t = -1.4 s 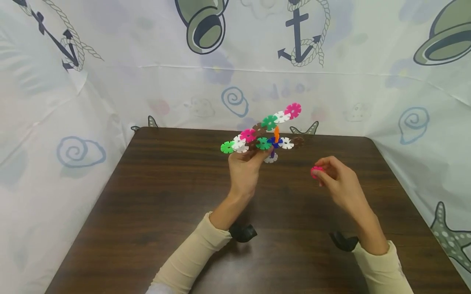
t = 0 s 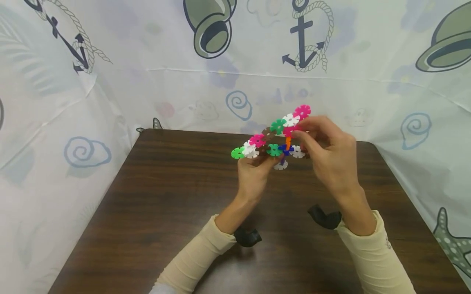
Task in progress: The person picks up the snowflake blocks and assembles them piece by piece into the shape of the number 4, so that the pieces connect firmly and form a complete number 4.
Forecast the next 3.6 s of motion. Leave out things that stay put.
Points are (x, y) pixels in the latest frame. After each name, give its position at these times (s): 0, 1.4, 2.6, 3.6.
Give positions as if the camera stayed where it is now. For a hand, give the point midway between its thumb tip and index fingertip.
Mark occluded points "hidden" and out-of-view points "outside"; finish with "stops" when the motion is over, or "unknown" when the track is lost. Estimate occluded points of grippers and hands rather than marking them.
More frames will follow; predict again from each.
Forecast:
multicolored snowflake block assembly: (274, 145) (271, 147) (262, 167) (253, 185)
pink snowflake block: (291, 131) (287, 133) (273, 154) (261, 175)
left hand: (272, 147) (272, 154) (262, 176) (254, 193)
right hand: (290, 131) (294, 117) (275, 144) (263, 167)

